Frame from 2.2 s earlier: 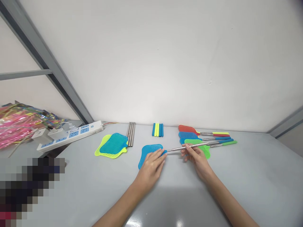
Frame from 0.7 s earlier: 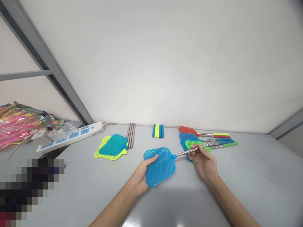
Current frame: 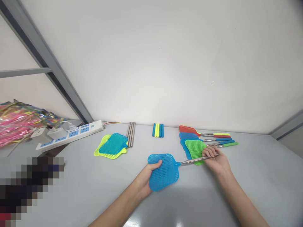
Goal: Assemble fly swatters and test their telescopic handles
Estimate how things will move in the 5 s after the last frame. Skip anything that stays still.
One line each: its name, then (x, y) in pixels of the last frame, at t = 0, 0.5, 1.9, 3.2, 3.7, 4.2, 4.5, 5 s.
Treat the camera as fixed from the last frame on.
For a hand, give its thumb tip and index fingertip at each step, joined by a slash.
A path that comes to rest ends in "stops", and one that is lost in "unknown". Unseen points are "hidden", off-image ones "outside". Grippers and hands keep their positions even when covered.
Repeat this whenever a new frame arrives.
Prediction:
left hand: (162, 161)/(168, 161) (164, 163)/(167, 164) (160, 159)/(167, 158) (153, 154)/(155, 150) (154, 155)/(155, 152) (154, 157)/(156, 156) (154, 157)/(156, 156) (157, 156)/(162, 158)
right hand: (212, 146)/(218, 151) (211, 149)/(217, 157) (209, 149)/(217, 157) (209, 150)/(217, 158) (210, 150)/(215, 159) (210, 151)/(214, 160) (210, 151)/(214, 161) (214, 150)/(219, 158)

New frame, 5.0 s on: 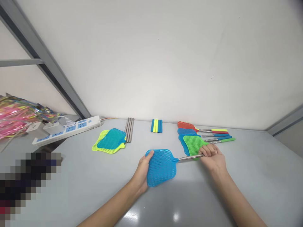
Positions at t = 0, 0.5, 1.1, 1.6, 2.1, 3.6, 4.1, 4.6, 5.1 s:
blue fly swatter with metal shaft: (167, 165) (170, 158) (171, 153) (171, 154) (172, 152) (171, 151) (169, 150) (164, 147) (164, 147)
left hand: (155, 151)/(160, 153) (158, 152)/(169, 155) (160, 154)/(172, 159) (156, 149)/(176, 159) (160, 150)/(170, 161) (159, 151)/(157, 168) (158, 152)/(160, 164) (151, 147)/(157, 155) (151, 148)/(156, 156)
right hand: (211, 145)/(216, 153) (217, 145)/(221, 152) (219, 145)/(222, 152) (217, 146)/(221, 152) (221, 144)/(223, 150) (220, 140)/(220, 147) (213, 139)/(215, 145) (206, 139)/(205, 144) (204, 139)/(205, 145)

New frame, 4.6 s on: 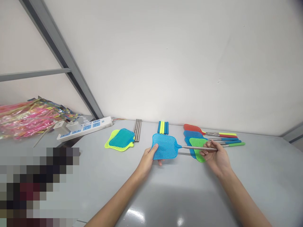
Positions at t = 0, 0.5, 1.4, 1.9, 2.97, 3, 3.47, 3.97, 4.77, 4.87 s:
blue fly swatter with metal shaft: (170, 147) (170, 147) (168, 145) (151, 145) (124, 138) (125, 138) (124, 139) (124, 141) stops
left hand: (159, 146)/(163, 154) (158, 147)/(163, 155) (155, 143)/(160, 150) (160, 146)/(161, 141) (142, 135)/(149, 134) (141, 135)/(149, 134) (141, 136)/(149, 135) stops
right hand: (212, 141)/(212, 146) (211, 141)/(211, 147) (207, 141)/(204, 146) (192, 146)/(190, 149) (173, 131)/(174, 128) (173, 131)/(174, 127) (174, 130)/(177, 125) (176, 130)/(180, 125) (173, 132)/(178, 125) unknown

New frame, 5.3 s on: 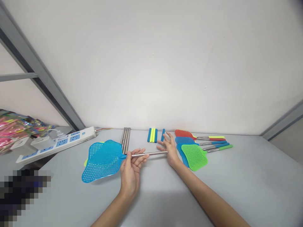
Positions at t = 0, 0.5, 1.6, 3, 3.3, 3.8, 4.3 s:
blue handle grip: (163, 135) (167, 135) (176, 159) (181, 158) (179, 153) (179, 153) (175, 157)
right hand: (165, 141)/(168, 132) (168, 140)/(174, 134) (181, 157)/(181, 152) (189, 156)/(188, 154) (191, 155)/(191, 154) (191, 152)/(189, 149) (187, 155)/(183, 151)

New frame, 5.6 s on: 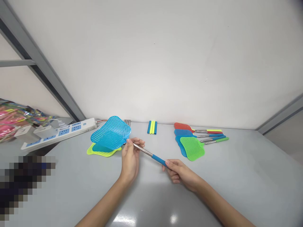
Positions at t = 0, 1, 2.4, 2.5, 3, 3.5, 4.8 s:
blue fly swatter with metal shaft: (116, 136) (124, 139) (159, 117) (160, 118) (161, 119) (154, 121) (145, 122)
blue handle grip: (162, 162) (161, 165) (168, 164) (169, 163) (170, 162) (168, 165) (165, 166)
left hand: (130, 140)/(138, 141) (139, 144)/(143, 150) (157, 123)/(165, 133) (157, 123)/(165, 133) (161, 126)/(167, 135) (153, 129)/(162, 136) (149, 128)/(156, 133)
right hand: (167, 161)/(165, 171) (166, 162)/(164, 174) (173, 159)/(171, 174) (173, 159)/(172, 174) (173, 157)/(172, 172) (171, 158)/(169, 174) (166, 161)/(161, 171)

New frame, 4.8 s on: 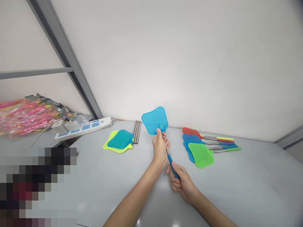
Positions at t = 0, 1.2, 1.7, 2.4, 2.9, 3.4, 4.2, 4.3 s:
blue fly swatter with metal shaft: (156, 124) (149, 135) (168, 153) (163, 149) (164, 154) (164, 154) (159, 146) (159, 146)
blue handle grip: (173, 167) (186, 153) (208, 148) (198, 133) (197, 135) stops
left hand: (160, 129)/(166, 135) (143, 133)/(144, 130) (163, 150)/(167, 149) (158, 147)/(160, 145) (161, 152)/(161, 151) (161, 151)/(160, 150) (156, 143)/(157, 142) (155, 142)/(156, 141)
right hand: (174, 162)/(168, 171) (190, 150)/(188, 156) (215, 141)/(215, 145) (206, 121)/(211, 128) (205, 122)/(209, 130) (205, 123)/(209, 131) (207, 125)/(211, 132) (206, 126)/(210, 132)

